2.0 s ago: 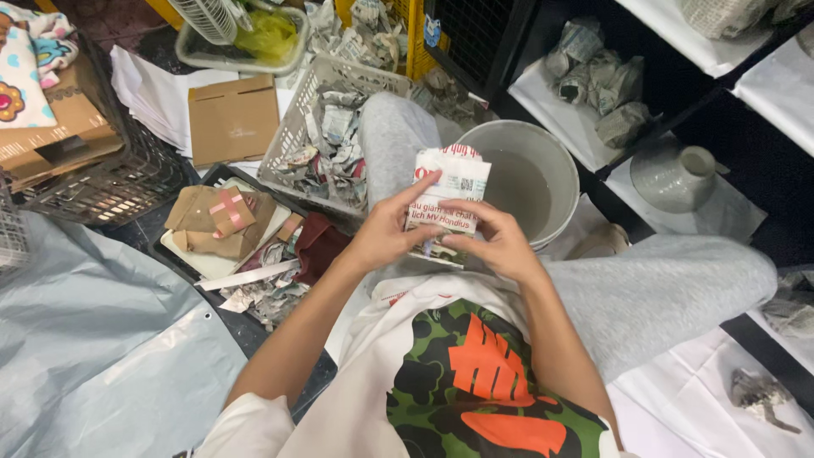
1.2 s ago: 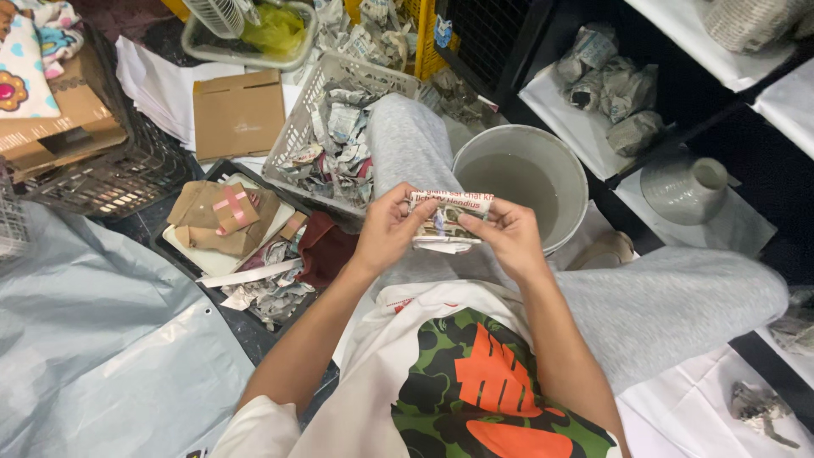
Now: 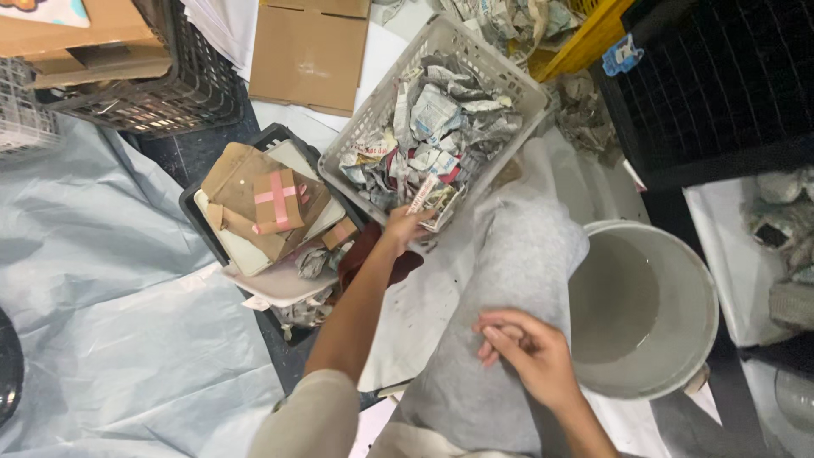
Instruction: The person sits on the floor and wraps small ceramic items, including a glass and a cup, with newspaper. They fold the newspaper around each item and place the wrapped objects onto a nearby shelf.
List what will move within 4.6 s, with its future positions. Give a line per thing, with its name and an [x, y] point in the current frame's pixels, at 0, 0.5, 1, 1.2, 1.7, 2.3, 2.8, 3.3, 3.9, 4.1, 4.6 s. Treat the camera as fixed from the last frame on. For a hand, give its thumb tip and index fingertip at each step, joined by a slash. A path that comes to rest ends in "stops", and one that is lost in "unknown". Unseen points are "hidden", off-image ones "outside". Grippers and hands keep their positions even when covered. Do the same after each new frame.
left hand: [433, 211]/[431, 208] [433, 209]/[427, 201] [423, 222]/[417, 213] [421, 221]/[418, 210] [436, 207]/[431, 199] [424, 204]/[434, 194] [426, 194]/[424, 193] [629, 385]/[614, 400] outside outside outside
right hand: [491, 335]/[482, 320] [515, 351]/[502, 336] [510, 343]/[497, 329] [510, 341]/[498, 327] [505, 352]/[495, 337] [498, 342]/[486, 328] [522, 353]/[516, 358] outside outside outside outside

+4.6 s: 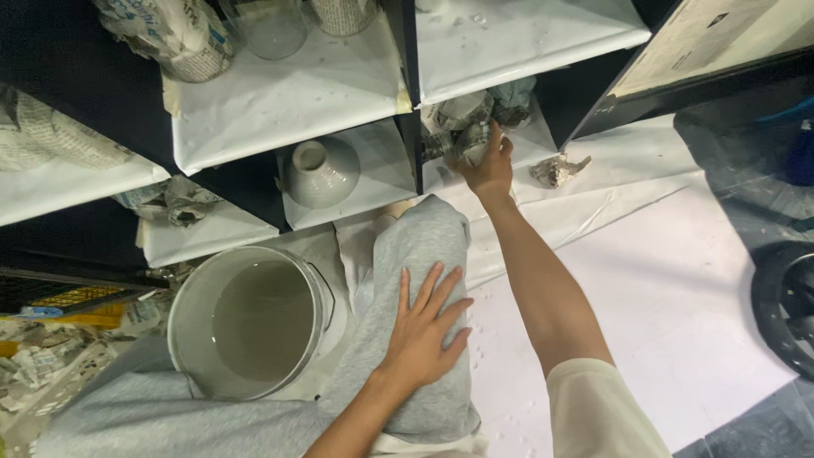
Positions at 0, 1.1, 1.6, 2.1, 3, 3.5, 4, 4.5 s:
crumpled newspaper sheet with red and blue print: [474, 142] [302, 338] [232, 444] [215, 453] [204, 452] outside outside outside
striped ceramic cup: [474, 142] [302, 338] [232, 444] [215, 453] [204, 452] outside outside outside
left hand: [467, 334]/[470, 304] [259, 394]/[241, 342] [227, 440]/[212, 410] [185, 445]/[203, 410] [171, 450]/[196, 414] [189, 454]/[211, 413] outside/[207, 415] outside/[221, 424]
right hand: [450, 164]/[499, 122] [319, 336]/[285, 319] outside/[206, 409] [216, 421]/[202, 415] [228, 399]/[218, 394] [233, 416]/[223, 416] [229, 412]/[230, 417] [235, 427]/[238, 422]

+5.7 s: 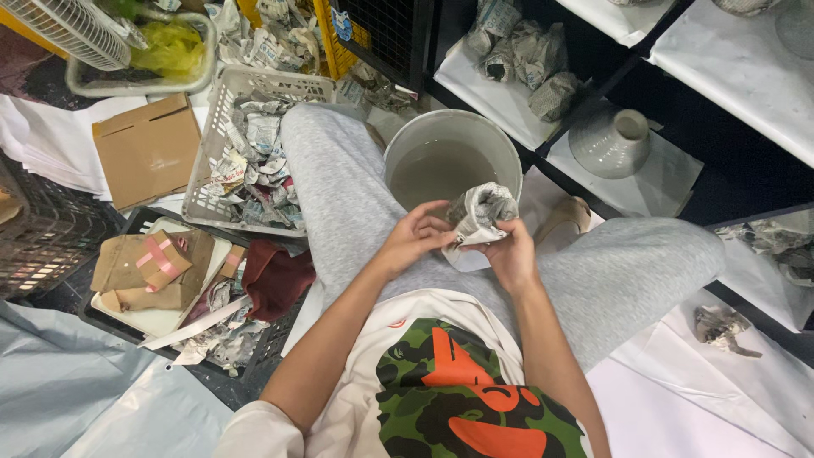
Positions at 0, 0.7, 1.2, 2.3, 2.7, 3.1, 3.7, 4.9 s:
crumpled newspaper sheet with red and blue print: [482, 215] [448, 227] [455, 238] [456, 224] [456, 224] [461, 221] [480, 224] [460, 212]
striped ceramic cup: [482, 215] [448, 227] [455, 238] [452, 226] [451, 226] [451, 227] [454, 239] [448, 224]
left hand: [452, 239]/[448, 203] [459, 261]/[447, 198] [455, 261]/[463, 216] [461, 255]/[447, 196] [460, 254]/[449, 197] [459, 257]/[449, 197] [461, 270]/[457, 205] [422, 230]/[436, 201]
right hand: [501, 221]/[479, 206] [468, 234]/[480, 217] [460, 250]/[468, 237] [487, 222]/[485, 220] [466, 239]/[478, 214] [502, 220]/[519, 211] [530, 205]/[539, 196] [491, 210]/[529, 195]

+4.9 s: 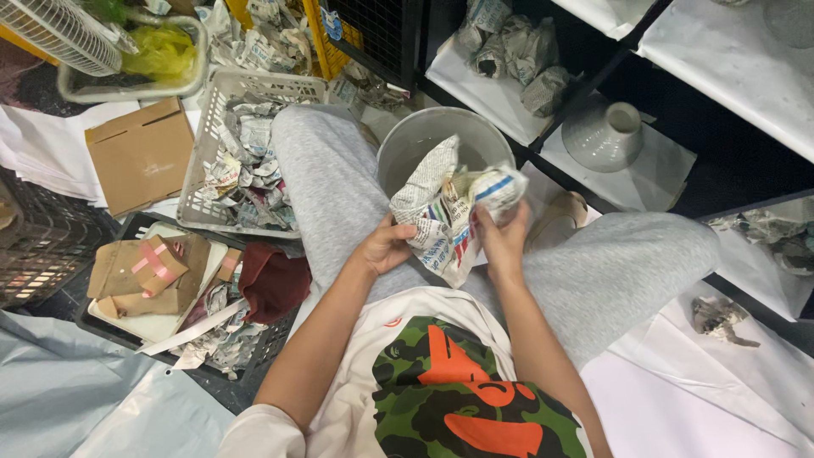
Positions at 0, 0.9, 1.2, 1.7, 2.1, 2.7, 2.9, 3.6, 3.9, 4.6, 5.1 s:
crumpled newspaper sheet with red and blue print: [452, 210] [452, 190] [454, 192] [433, 171] [444, 203] [535, 266] [537, 314] [507, 296] [508, 289] [508, 283] [507, 277]
striped ceramic cup: [440, 223] [444, 237] [451, 231] [459, 221] [549, 219] outside outside outside outside outside outside
left hand: [414, 230]/[427, 200] [409, 218]/[434, 199] [411, 224]/[429, 193] [407, 206]/[422, 198] [406, 210]/[424, 202] [505, 259]/[516, 257] [523, 284]/[531, 284] [495, 277]/[502, 272] [504, 274]/[511, 271] stops
right hand: [483, 207]/[520, 190] [428, 258]/[456, 205] [430, 254]/[467, 205] [444, 253]/[480, 206] [530, 242]/[551, 212] [813, 325]/outside outside outside outside outside outside

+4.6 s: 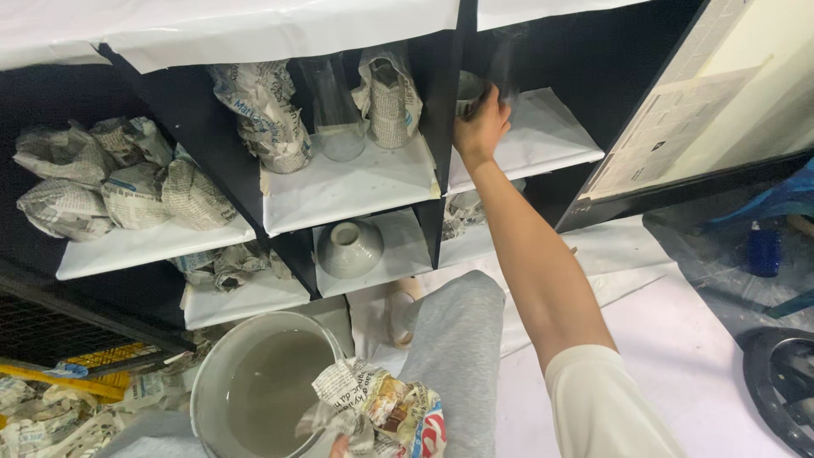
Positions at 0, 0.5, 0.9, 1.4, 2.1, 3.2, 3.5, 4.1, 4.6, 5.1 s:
crumpled newspaper sheet with red and blue print: [382, 407] [376, 404] [359, 396] outside outside outside outside outside outside outside
left hand: [366, 402]/[375, 390] [364, 408]/[374, 396] [349, 414]/[359, 398] outside/[245, 455] outside outside outside outside outside outside
right hand: [457, 111]/[488, 81] [456, 103]/[489, 74] [446, 179]/[469, 161] [263, 442]/[266, 390] [277, 435]/[283, 413] [288, 429]/[281, 424] [304, 423]/[292, 422] [314, 442]/[297, 431] [319, 455]/[280, 443] [318, 397]/[316, 420]

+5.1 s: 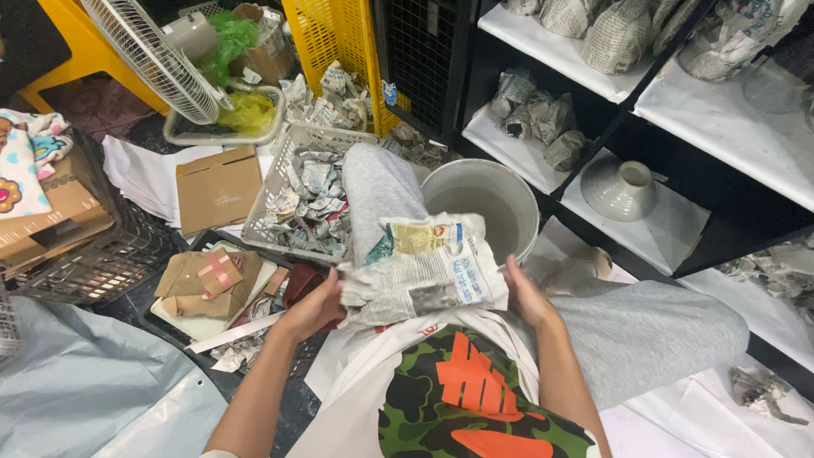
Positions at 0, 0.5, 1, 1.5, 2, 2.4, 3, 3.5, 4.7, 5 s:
crumpled newspaper sheet with red and blue print: [426, 270] [423, 262] [424, 247] [419, 252] [408, 252] [384, 255] [380, 266] [381, 279] [385, 256] [410, 248]
left hand: [337, 273]/[364, 275] [374, 306]/[373, 285] [371, 276]/[368, 270] [422, 270]/[427, 244] [427, 274]/[409, 236] [408, 311]/[407, 293] [410, 270]/[420, 258] [398, 261]/[405, 243] [375, 261]/[362, 209] [409, 247]/[412, 231]
right hand: [510, 266]/[484, 277] [482, 280]/[477, 282] [479, 268]/[476, 269] [474, 269]/[476, 258] [454, 260]/[466, 248] [374, 290]/[373, 271] [365, 334]/[359, 292] [424, 276]/[414, 258] [400, 237]/[399, 221] [429, 255]/[424, 232]

